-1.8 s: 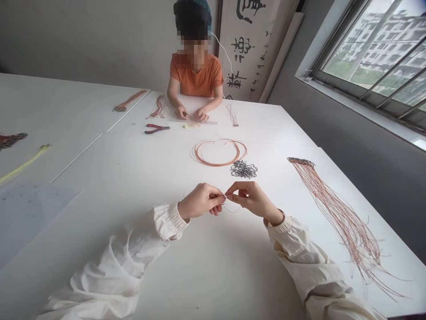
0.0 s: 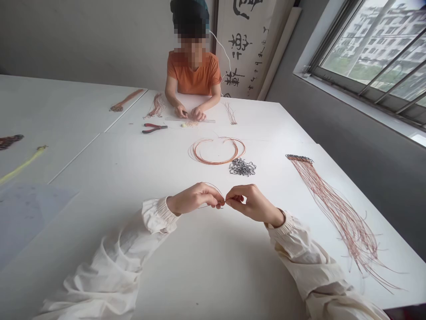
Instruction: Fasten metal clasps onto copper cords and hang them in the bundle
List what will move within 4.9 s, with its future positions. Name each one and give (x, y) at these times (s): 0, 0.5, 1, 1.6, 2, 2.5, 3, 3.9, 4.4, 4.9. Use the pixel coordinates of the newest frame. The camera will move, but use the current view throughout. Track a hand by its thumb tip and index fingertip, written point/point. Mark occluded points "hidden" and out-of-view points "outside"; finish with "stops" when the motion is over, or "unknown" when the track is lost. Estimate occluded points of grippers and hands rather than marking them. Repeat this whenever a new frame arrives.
thin copper cord: (222, 194) (221, 193) (222, 184) (224, 178) (224, 183) (226, 187) (223, 194) (225, 185) (228, 193) (224, 195)
small dark metal hook clasp: (224, 202) (223, 205) (222, 197) (221, 190) (225, 197) (229, 201) (221, 193) (221, 188) (230, 200) (222, 191)
left hand: (217, 202)/(226, 208) (225, 207)/(225, 215) (223, 198)/(219, 209) (220, 190)/(217, 202) (225, 200)/(216, 212) (227, 203)/(221, 215) (222, 189)/(223, 197) (221, 189)/(219, 200) (229, 201)/(227, 214) (224, 190)/(223, 200)
right hand: (230, 201)/(226, 206) (228, 203)/(225, 210) (232, 198)/(229, 195) (229, 195)/(226, 197) (229, 195)/(229, 199) (230, 195)/(232, 197) (227, 191)/(229, 194) (228, 197)/(225, 199) (232, 195)/(232, 197) (228, 190)/(227, 190)

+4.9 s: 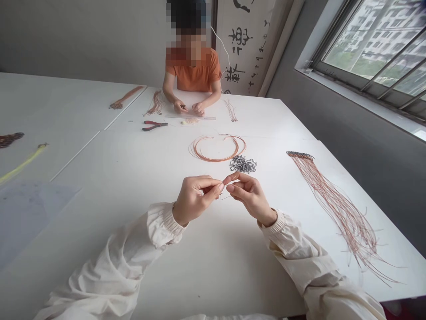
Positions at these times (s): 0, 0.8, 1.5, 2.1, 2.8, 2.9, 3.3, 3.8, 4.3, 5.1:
thin copper cord: (224, 191) (228, 191) (224, 182) (232, 195) (225, 185) (226, 187) (231, 195) (225, 185) (232, 193) (225, 188)
small dark metal hook clasp: (222, 188) (224, 198) (220, 184) (229, 202) (222, 187) (223, 191) (229, 200) (223, 186) (228, 198) (225, 194)
left hand: (223, 187)/(223, 197) (226, 193)/(227, 202) (220, 185)/(218, 196) (229, 200)/(226, 212) (221, 186)/(220, 198) (223, 190)/(221, 202) (230, 199)/(226, 211) (222, 186)/(221, 195) (229, 197)/(228, 207) (222, 183)/(226, 195)
right hand: (228, 187)/(227, 187) (232, 191)/(230, 193) (228, 192)/(225, 193) (233, 193)/(233, 195) (230, 193)/(226, 197) (231, 194)/(227, 197) (232, 192)/(234, 194) (231, 193)/(226, 196) (232, 190)/(233, 193) (231, 185)/(230, 190)

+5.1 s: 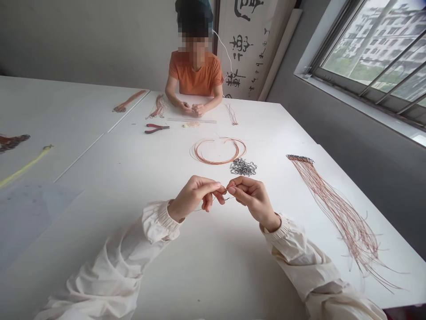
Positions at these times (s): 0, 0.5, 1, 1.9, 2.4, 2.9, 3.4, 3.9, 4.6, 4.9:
thin copper cord: (226, 190) (226, 191) (226, 195) (226, 192) (228, 187) (227, 190) (233, 203) (226, 188) (229, 196) (227, 188)
small dark metal hook clasp: (226, 196) (226, 198) (226, 201) (224, 197) (222, 194) (222, 194) (231, 210) (222, 192) (228, 202) (223, 192)
left hand: (223, 186)/(226, 198) (226, 192)/(228, 201) (227, 194)/(228, 204) (224, 194)/(226, 202) (222, 192)/(222, 203) (223, 193)/(222, 205) (231, 208)/(230, 220) (221, 191)/(221, 201) (228, 200)/(227, 211) (223, 191)/(223, 201)
right hand: (232, 188)/(230, 192) (232, 190)/(230, 192) (231, 193)/(230, 194) (231, 196)/(231, 196) (232, 196)/(232, 198) (232, 200)/(226, 202) (234, 198)/(234, 200) (231, 198)/(227, 201) (233, 196)/(233, 198) (232, 197)/(228, 200)

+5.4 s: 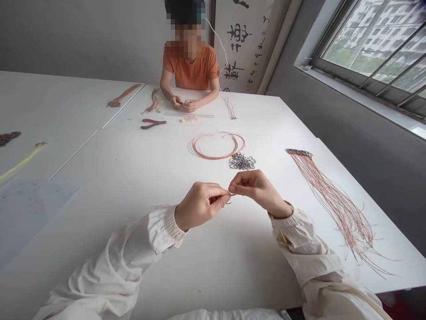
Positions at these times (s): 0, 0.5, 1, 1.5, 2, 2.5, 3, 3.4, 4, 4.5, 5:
thin copper cord: (232, 194) (225, 195) (209, 181) (225, 188) (225, 190) (227, 187) (232, 174) (261, 162) (263, 182) (267, 188) (264, 191)
small dark metal hook clasp: (229, 199) (219, 178) (186, 147) (222, 189) (219, 192) (220, 195) (214, 181) (220, 179) (231, 200) (233, 214) (234, 217)
left hand: (229, 197)/(229, 208) (220, 178)/(221, 182) (183, 152)/(186, 158) (225, 189)/(224, 197) (223, 181)/(226, 193) (227, 190)/(226, 201) (219, 180)/(218, 189) (216, 174)/(216, 184) (223, 184)/(221, 192) (230, 227)/(236, 211) (233, 225)/(233, 224)
right hand: (231, 190)/(232, 193) (233, 188)/(235, 190) (233, 189)/(230, 188) (231, 188)/(229, 189) (231, 190)/(231, 193) (231, 192)/(230, 190) (262, 170)/(263, 174) (330, 143)/(335, 147) (330, 145)/(334, 150) (325, 146)/(330, 152) (318, 146)/(317, 152)

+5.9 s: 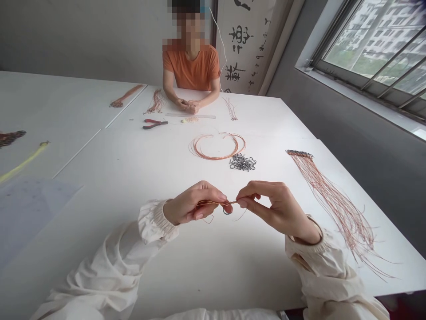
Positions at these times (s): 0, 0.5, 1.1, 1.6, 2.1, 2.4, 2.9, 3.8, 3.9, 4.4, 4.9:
small dark metal hook clasp: (226, 208) (228, 204) (231, 201) (231, 200) (227, 203) (227, 203) (230, 202) (226, 202) stops
left hand: (228, 200)/(211, 217) (224, 206)/(230, 215) (230, 215)/(234, 219) (236, 219)/(237, 217) (243, 224)/(242, 218) (242, 230)/(242, 225) (230, 204)/(237, 195) (230, 198)/(230, 211) (230, 198)/(230, 211) stops
right hand: (242, 202)/(238, 205) (246, 198)/(242, 202) (247, 196)/(245, 199) (248, 196)/(245, 198) (244, 198)/(242, 203) (245, 198)/(241, 202) (242, 199)/(238, 202) (233, 200)/(232, 199) stops

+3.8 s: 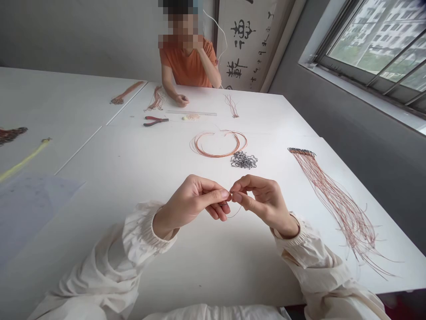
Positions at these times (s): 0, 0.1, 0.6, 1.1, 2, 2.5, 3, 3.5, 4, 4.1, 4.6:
left hand: (232, 195)/(231, 207) (232, 195)/(232, 207) (230, 197)/(234, 205) (231, 196)/(234, 206) (231, 194)/(235, 205) (232, 195)/(235, 205) (232, 196)/(236, 205) (229, 193)/(234, 191) (227, 190)/(235, 185) (229, 192)/(235, 185) (223, 193)/(231, 186)
right hand: (235, 196)/(233, 195) (235, 196)/(234, 195) (236, 196)/(235, 197) (235, 197)/(235, 198) (235, 198)/(236, 199) (235, 198)/(236, 201) (235, 197)/(235, 199) (238, 192)/(238, 192) (240, 189)/(239, 189) (239, 189)/(238, 190) (238, 194)/(236, 195)

